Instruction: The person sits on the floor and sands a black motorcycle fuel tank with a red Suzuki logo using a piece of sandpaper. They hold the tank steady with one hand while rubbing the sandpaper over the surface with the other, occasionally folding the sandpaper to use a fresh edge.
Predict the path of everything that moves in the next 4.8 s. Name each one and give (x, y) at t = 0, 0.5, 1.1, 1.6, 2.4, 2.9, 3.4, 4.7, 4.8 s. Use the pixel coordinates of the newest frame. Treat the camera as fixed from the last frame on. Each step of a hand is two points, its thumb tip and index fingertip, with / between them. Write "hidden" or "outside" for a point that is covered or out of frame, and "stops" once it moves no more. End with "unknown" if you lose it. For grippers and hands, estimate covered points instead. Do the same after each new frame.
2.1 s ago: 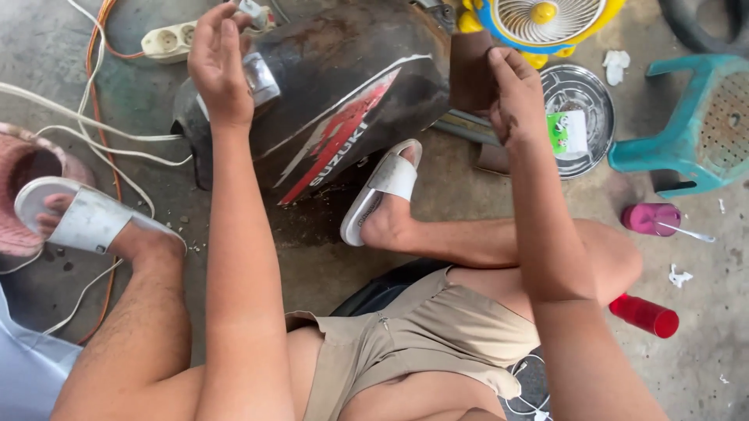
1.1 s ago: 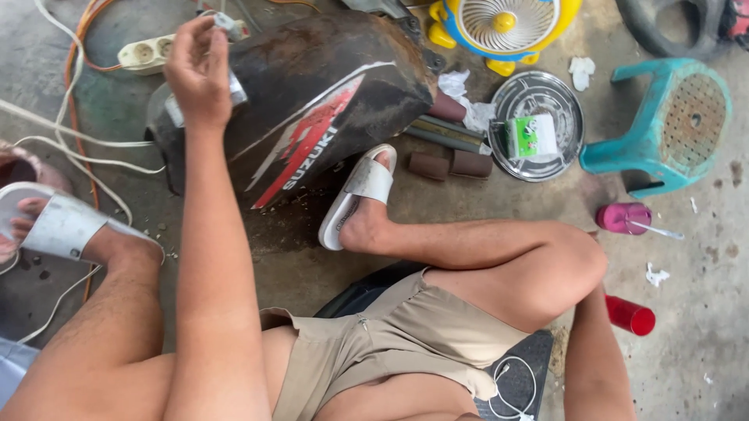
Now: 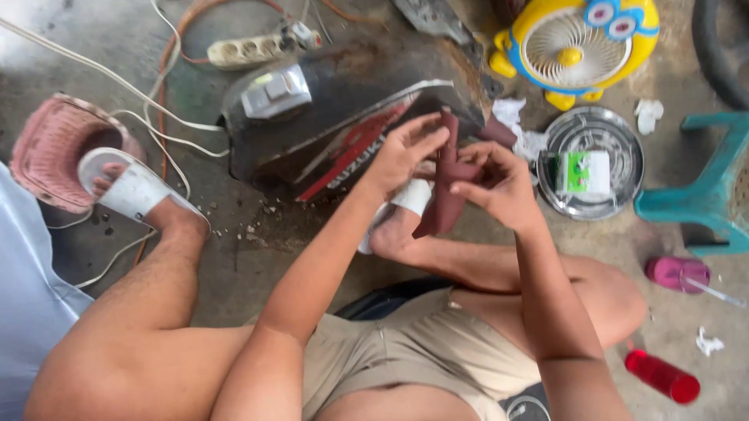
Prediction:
curled maroon sandpaper sheet: (446, 178) (452, 169) (476, 183) (475, 164) (480, 182) (491, 154) (489, 151) (523, 149) (544, 157)
left hand: (449, 132)/(444, 117) (443, 128)/(449, 105) (442, 118)/(446, 120) (445, 130)/(456, 124) (415, 120)/(460, 143) (409, 142)/(431, 127) (419, 144)/(433, 109) (436, 129)/(403, 158) (416, 104)/(395, 144)
right hand: (449, 189)/(464, 160) (461, 182)/(475, 159) (510, 157)/(508, 172) (519, 133)/(517, 154) (526, 159)/(534, 174) (574, 137)/(570, 148) (572, 140)/(571, 149) (633, 131)/(623, 136) (642, 133)/(636, 147)

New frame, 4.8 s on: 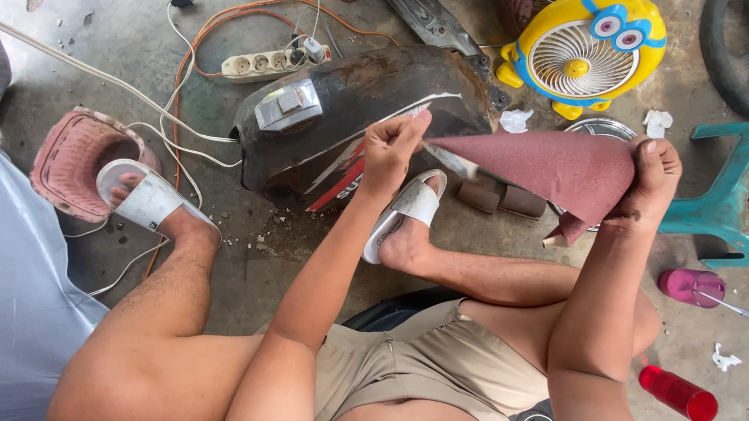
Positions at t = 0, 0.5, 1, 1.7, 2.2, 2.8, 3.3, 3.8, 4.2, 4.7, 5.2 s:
curled maroon sandpaper sheet: (550, 170) (539, 157) (467, 205) (475, 182) (623, 179) (474, 166) (458, 159) (462, 152) (465, 154) (463, 152) (459, 230)
left hand: (423, 118)/(403, 156) (409, 113)/(384, 138) (440, 114)/(415, 158) (464, 140)/(422, 176) (319, 62)/(291, 112) (446, 159)/(444, 131) (426, 147)/(438, 144) (438, 176)/(436, 122) (446, 181)/(477, 146) (497, 214)/(500, 171) (488, 204)/(523, 135)
right hand: (649, 145)/(644, 160) (630, 139)/(633, 163) (535, 193)/(489, 184) (475, 171)/(465, 164) (669, 137)/(655, 147) (483, 154)/(477, 138) (451, 189)/(448, 151) (467, 169)/(470, 134) (482, 153)/(482, 144) (496, 162)/(508, 148) (502, 211)/(509, 189)

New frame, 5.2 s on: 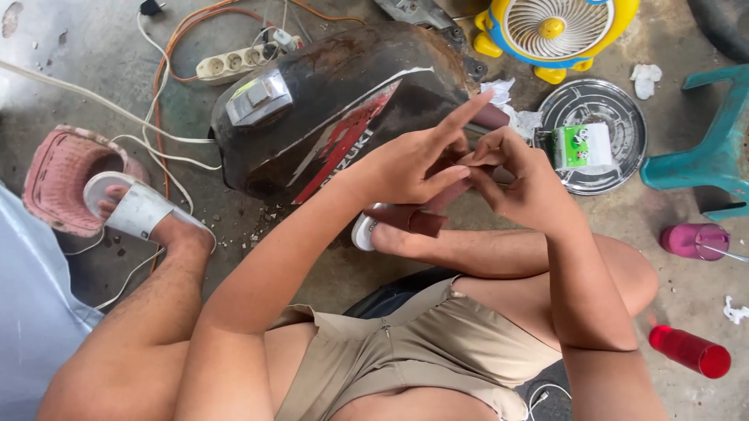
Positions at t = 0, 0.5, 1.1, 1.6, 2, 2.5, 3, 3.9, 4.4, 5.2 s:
curled maroon sandpaper sheet: (431, 205) (413, 220) (435, 202) (437, 185) (417, 189) (407, 188) (404, 198) (407, 158) (412, 136) (395, 150)
left hand: (459, 175)/(480, 97) (430, 183)/(462, 107) (420, 167)/(435, 69) (417, 160)/(446, 85) (419, 158)/(448, 90) (405, 153)/(425, 84) (408, 169)/(440, 114) (410, 181)/(436, 138) (422, 169)/(444, 129) (414, 171)/(422, 133)
right hand: (476, 182)/(479, 157) (452, 188)/(444, 177) (477, 154)/(464, 152) (506, 163)/(483, 153) (457, 165)/(437, 165) (428, 152)/(409, 143) (431, 165)/(424, 176) (430, 182)/(441, 181) (431, 167)/(433, 168) (424, 174)/(421, 171)

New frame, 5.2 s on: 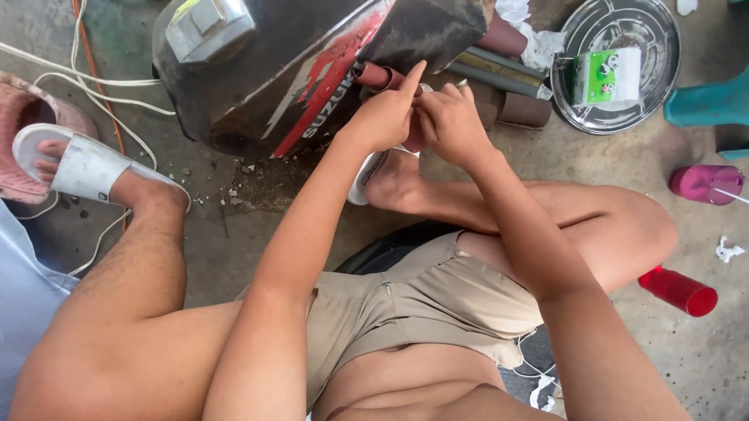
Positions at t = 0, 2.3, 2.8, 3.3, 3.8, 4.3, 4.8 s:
curled maroon sandpaper sheet: (386, 84) hidden (412, 41) (379, 42) (345, 22) (357, 15) (436, 155)
small maroon sandpaper piece: hidden hidden hidden hidden hidden (519, 61) (604, 70)

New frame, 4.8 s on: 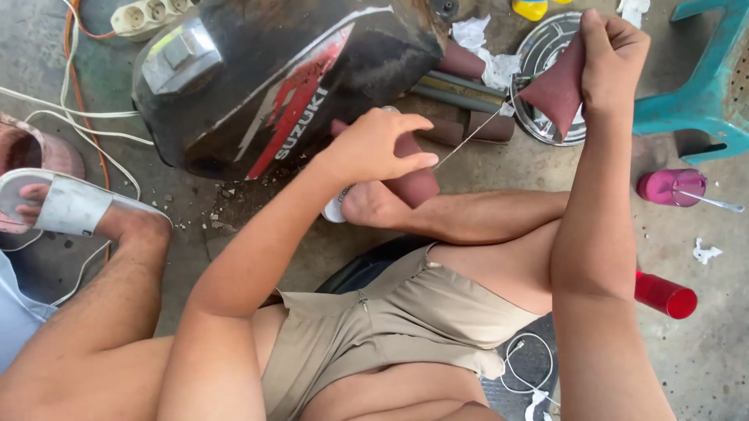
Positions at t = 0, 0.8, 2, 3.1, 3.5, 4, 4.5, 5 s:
curled maroon sandpaper sheet: (410, 175) (439, 113) (332, 130) stops
small maroon sandpaper piece: (557, 89) (553, 23) outside outside outside (288, 31) (307, 10) outside
black Suzuki fuel tank: (281, 82) (281, 82) (281, 82) (275, 59) (274, 60) (284, 58) stops
left hand: (423, 162)/(425, 127) (439, 140)/(443, 95) (233, 37)/outside outside outside outside outside outside
right hand: (591, 20)/(580, 38) outside/(599, 3) (358, 25)/outside outside (349, 15)/outside (282, 92)/(285, 26) (295, 78)/(297, 16) outside

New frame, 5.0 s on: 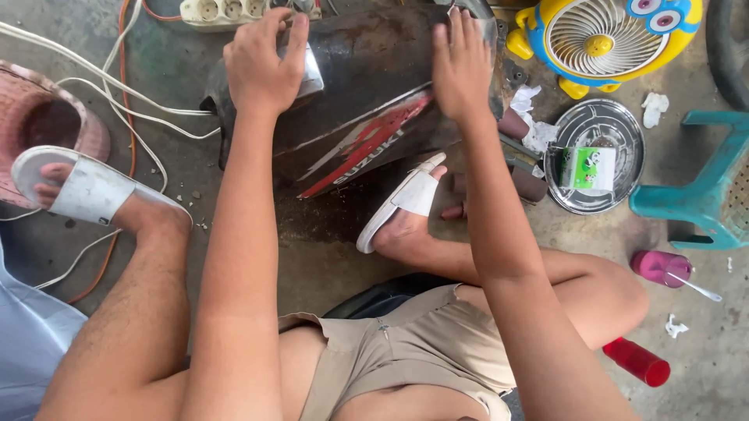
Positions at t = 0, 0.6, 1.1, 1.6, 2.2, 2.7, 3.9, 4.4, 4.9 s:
small maroon sandpaper piece: (466, 21) (477, 16) (453, 25) (452, 29) (494, 34) (446, 32) (446, 28) (470, 16) (483, 31)
left hand: (306, 24)/(294, 18) (308, 28)/(290, 17) (312, 27)/(290, 10) (315, 31)/(288, 12) (307, 27)/(293, 10) (309, 29)/(288, 10) stops
right hand: (428, 44)/(453, 13) (445, 38)/(454, 11) (429, 63)/(441, 16) (438, 47)/(448, 13) (514, 17)/(499, 29) (434, 49)/(438, 13) (428, 44)/(443, 9) (458, 46)/(466, 16) (488, 23)/(478, 28)

